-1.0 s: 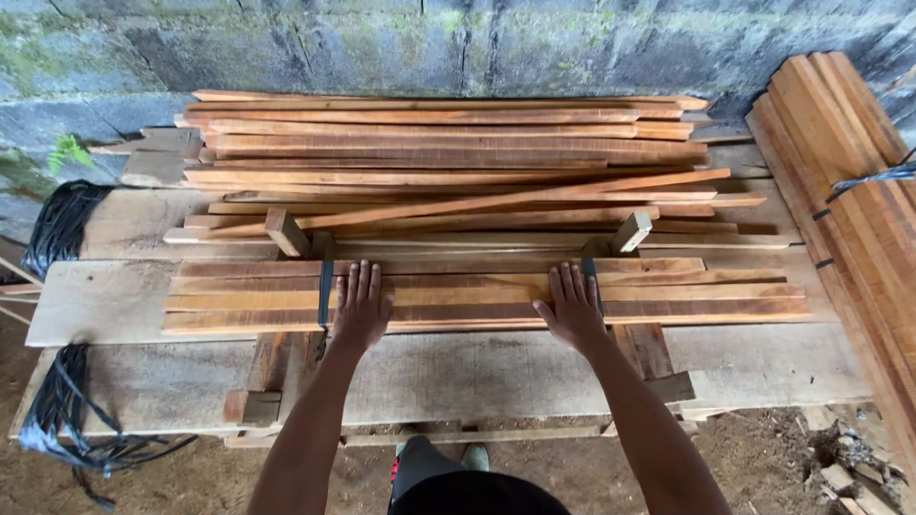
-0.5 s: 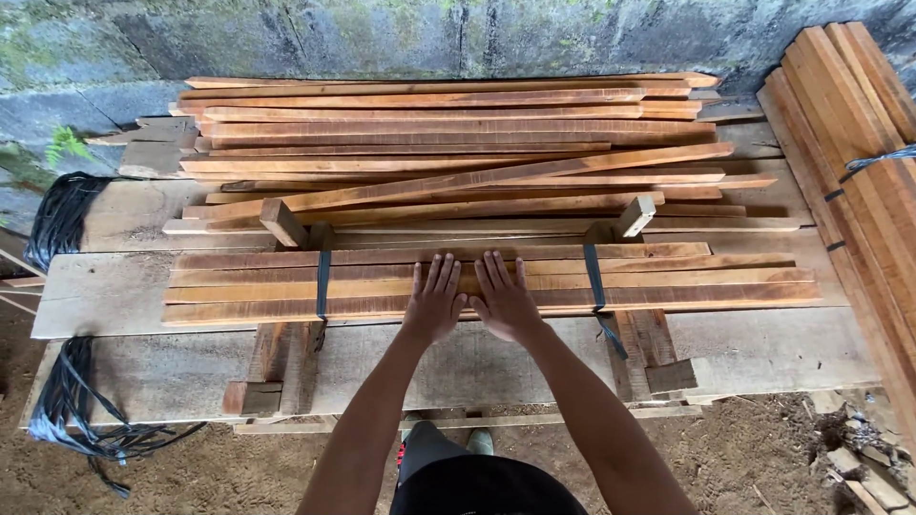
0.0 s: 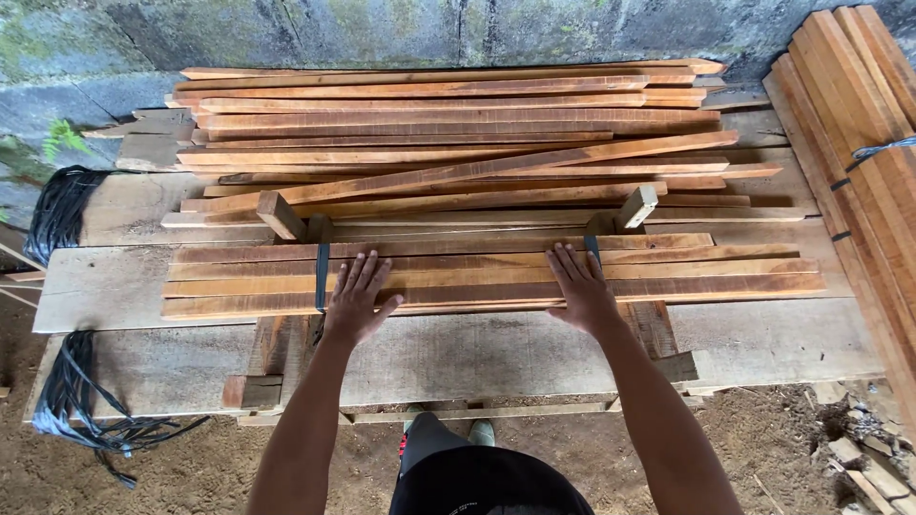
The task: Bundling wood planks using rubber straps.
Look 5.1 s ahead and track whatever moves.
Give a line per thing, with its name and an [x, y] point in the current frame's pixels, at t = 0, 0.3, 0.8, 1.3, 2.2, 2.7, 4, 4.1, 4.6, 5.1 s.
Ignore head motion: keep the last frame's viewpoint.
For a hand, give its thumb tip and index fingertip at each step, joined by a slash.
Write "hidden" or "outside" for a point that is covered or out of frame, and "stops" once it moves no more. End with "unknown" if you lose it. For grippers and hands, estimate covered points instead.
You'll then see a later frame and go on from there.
strapped bundle of wood planks: [475, 276] [475, 276] [478, 275] [482, 287] [483, 249] [481, 251] [482, 277] [479, 283] [481, 261] [474, 264]
left hand: [402, 299]/[389, 261] [374, 301]/[386, 260] [361, 304]/[386, 256] [353, 306]/[364, 282] [461, 276]/[461, 230] [362, 273]/[360, 233] [377, 295]/[364, 265] [374, 308]/[362, 273] [377, 283]/[369, 234] [379, 282]/[373, 254]
right hand: [550, 311]/[547, 252] [569, 296]/[550, 253] [573, 294]/[547, 251] [588, 304]/[571, 280] [474, 268]/[471, 224] [560, 268]/[558, 222] [562, 291]/[562, 261] [564, 301]/[564, 270] [558, 276]/[563, 223] [551, 289]/[563, 245]

